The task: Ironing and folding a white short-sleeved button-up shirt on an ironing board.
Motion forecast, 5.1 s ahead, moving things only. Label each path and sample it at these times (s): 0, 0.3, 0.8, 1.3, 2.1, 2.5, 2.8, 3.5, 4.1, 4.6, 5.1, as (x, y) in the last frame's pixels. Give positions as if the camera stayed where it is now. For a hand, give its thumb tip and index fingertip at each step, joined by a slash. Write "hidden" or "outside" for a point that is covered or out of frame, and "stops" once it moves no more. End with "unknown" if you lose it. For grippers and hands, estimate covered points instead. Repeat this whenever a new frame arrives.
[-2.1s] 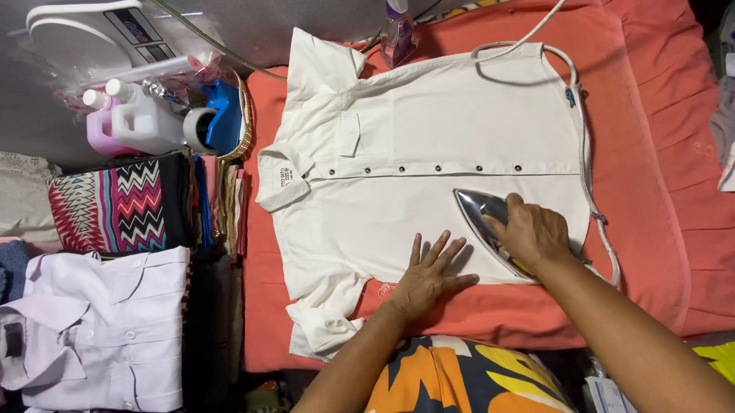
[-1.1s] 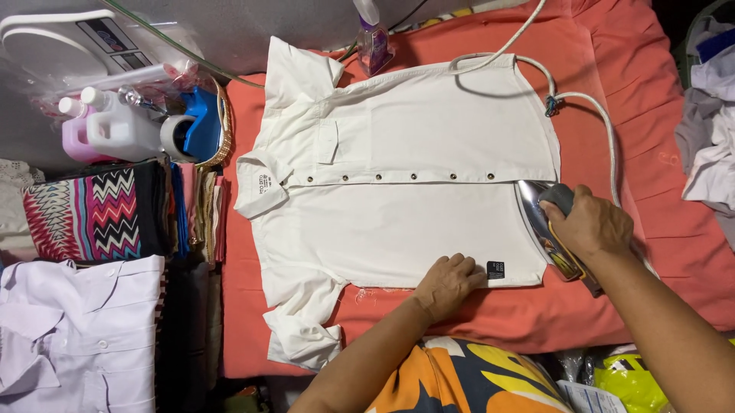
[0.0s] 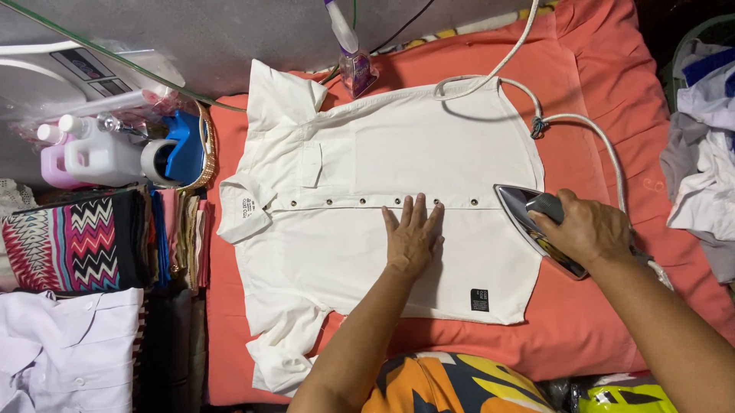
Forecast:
gray electric iron: (549, 227) (534, 219) (526, 202) (497, 167) (481, 172) (485, 153) (465, 153) (458, 149) (556, 142) (602, 147) (602, 147)
left hand: (446, 237)/(443, 202) (441, 238)/(441, 204) (437, 238)/(433, 199) (423, 248)/(400, 198) (397, 233)/(383, 196) (385, 232)/(381, 195) (373, 224)/(368, 194) (367, 227)/(373, 198) (368, 227)/(370, 200) (270, 260)/(239, 252) (238, 260)/(228, 261)
right hand: (532, 218)/(564, 211) (519, 211)/(547, 198) (509, 207)/(540, 189) (486, 191)/(491, 164) (469, 205)/(470, 182) (473, 175)/(473, 150) (446, 175)/(449, 154) (431, 145)/(453, 132) (536, 125)/(577, 115) (534, 206)/(559, 181) (533, 203)/(553, 199)

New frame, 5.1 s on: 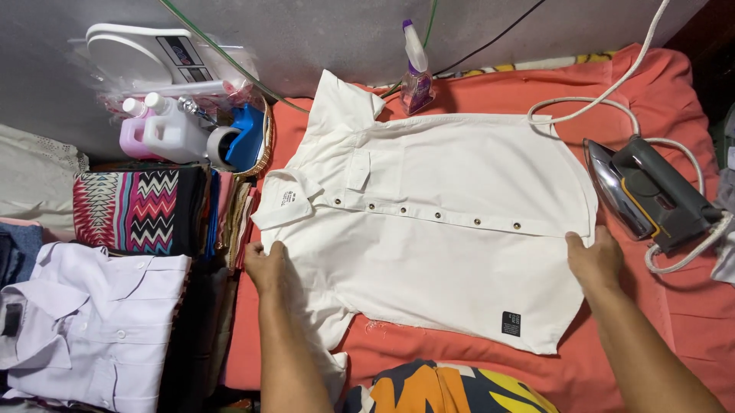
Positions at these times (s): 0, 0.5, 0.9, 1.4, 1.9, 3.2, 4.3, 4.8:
white button-up shirt: (425, 220) (438, 267) (438, 268) (438, 268) (438, 268) (438, 268) (434, 259) (433, 263)
gray electric iron: (643, 193) (643, 193) (632, 172) (636, 186) (541, 217) (447, 183) (433, 183) (428, 183)
left hand: (278, 246)/(268, 245) (302, 249)/(285, 237) (420, 258)/(410, 209) (425, 240)/(406, 191) (431, 226)/(402, 181) (335, 164)/(304, 145) (360, 125)/(362, 119) (328, 130)/(326, 123)
right hand: (568, 235)/(587, 235) (574, 275)/(594, 253) (605, 166)/(623, 148) (647, 175)/(668, 172) (517, 221)/(545, 204) (416, 189)/(437, 175) (403, 196)/(422, 178) (397, 189)/(415, 173)

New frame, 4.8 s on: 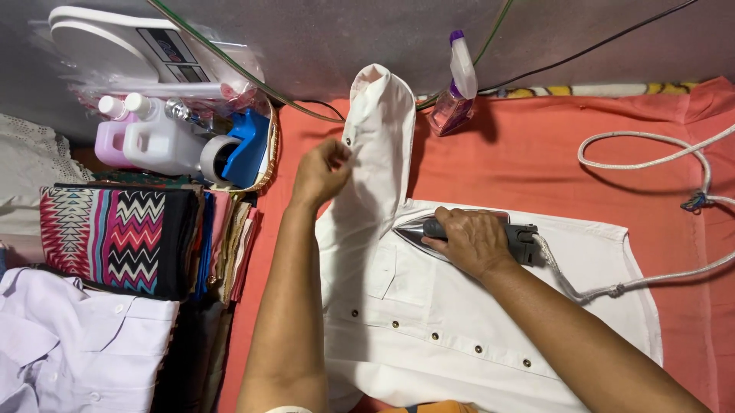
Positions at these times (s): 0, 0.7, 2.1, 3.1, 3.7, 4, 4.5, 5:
white button-up shirt: (457, 321) (454, 326) (454, 323) (417, 320) (416, 323) stops
gray electric iron: (462, 237) (441, 241) (373, 239) (356, 241) (342, 249) (338, 250) (341, 255) (360, 271)
left hand: (348, 160)/(346, 151) (321, 210)/(320, 212) (310, 245)/(297, 255) (275, 282)/(278, 265) (277, 278)/(278, 280) (281, 280)/(272, 283) stops
right hand: (424, 239)/(447, 221) (409, 249)/(430, 227) (337, 244)/(356, 229) (323, 251)/(341, 229) (309, 265)/(321, 243) (309, 269)/(319, 244) (307, 274)/(313, 251) (323, 290)/(335, 267)

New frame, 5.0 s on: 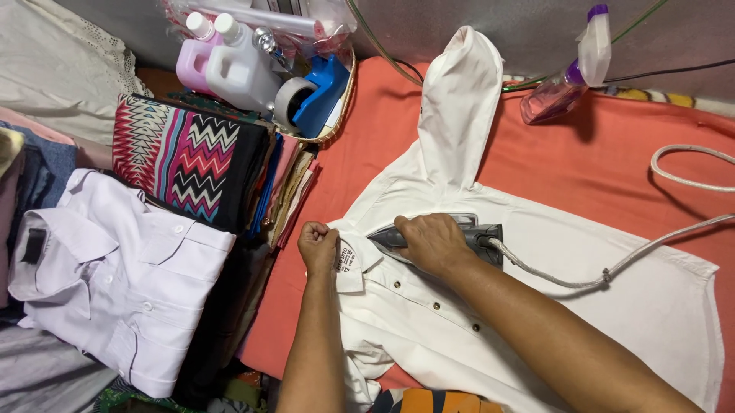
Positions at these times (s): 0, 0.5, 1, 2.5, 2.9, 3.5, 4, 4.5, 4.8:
gray electric iron: (434, 241) (439, 254) (443, 274) (436, 220) (459, 255) (518, 294) (572, 274) (598, 267) (624, 261)
left hand: (337, 230)/(324, 229) (344, 240)/(334, 221) (362, 257)/(348, 213) (357, 206)/(354, 205) (358, 207)/(351, 197) (418, 254)/(384, 214) (430, 271)/(383, 206) (430, 269)/(383, 204) (438, 272)/(385, 202)
right hand: (392, 252)/(407, 232) (399, 264)/(414, 245) (409, 278)/(422, 256) (405, 228)/(423, 212) (421, 252)/(444, 241) (473, 283)/(499, 271) (508, 246)/(538, 232) (516, 240)/(543, 225) (527, 230)/(556, 217)

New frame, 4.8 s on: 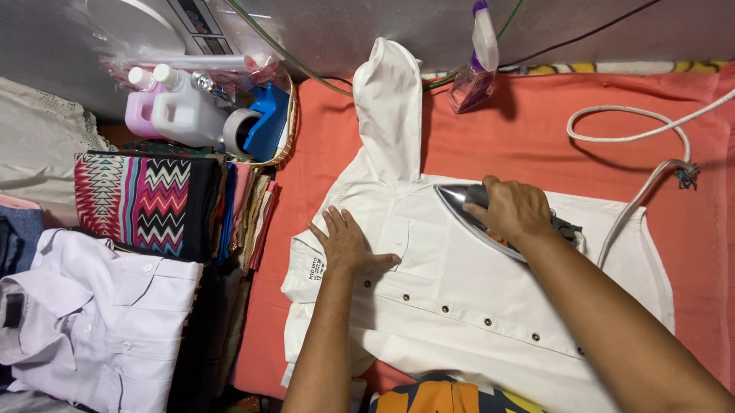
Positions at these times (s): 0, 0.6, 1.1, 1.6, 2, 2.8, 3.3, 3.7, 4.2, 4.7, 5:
white button-up shirt: (452, 294) (452, 294) (452, 294) (452, 294) (452, 294) (465, 291) (496, 84) (502, 207) (501, 232) (517, 242) (516, 249)
gray electric iron: (500, 218) (542, 225) (599, 223) (683, 232) outside outside stops
left hand: (398, 266)/(339, 211) (395, 230)/(342, 203) (430, 231)/(405, 200) (427, 227)/(400, 197) (351, 206)/(339, 182) (335, 226)/(326, 220) (305, 41)/outside (350, 290)/(355, 277) (384, 342)/(378, 331) (353, 281)/(357, 278) (366, 219)/(336, 194)
right hand: (466, 210)/(490, 193) (512, 218)/(540, 199) (564, 208)/(601, 198) (661, 217)/(713, 208) (658, 202)/(694, 177) (576, 285)/(572, 257) outside (678, 340)/(649, 309) (605, 380)/(596, 337) (463, 328)/(458, 310) (536, 354)/(529, 348)

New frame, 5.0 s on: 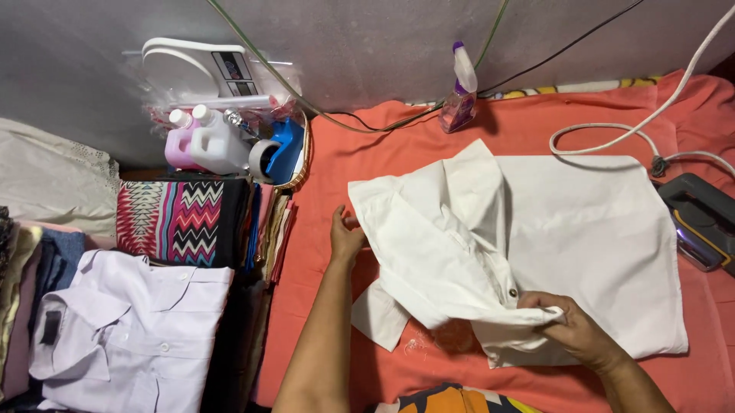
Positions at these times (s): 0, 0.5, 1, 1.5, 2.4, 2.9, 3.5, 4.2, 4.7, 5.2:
white button-up shirt: (511, 255) (523, 248) (505, 248) (486, 247) (495, 249) (491, 251) (486, 259) (477, 261) stops
left hand: (371, 225)/(343, 205) (365, 132)/(366, 130) (361, 199)/(348, 205) (323, 242)/(311, 231) (429, 291)/(428, 280) (417, 378)/(387, 369) (345, 304)/(323, 282) (428, 267)/(428, 241) stops
right hand: (533, 329)/(526, 324) (543, 350)/(519, 334) (466, 319)/(464, 297) (480, 299)/(487, 271) (599, 358)/(592, 342) (646, 335)/(672, 326) (631, 343)/(663, 321) (573, 185)/(573, 164) (567, 177)/(570, 163) (554, 168)/(556, 167)

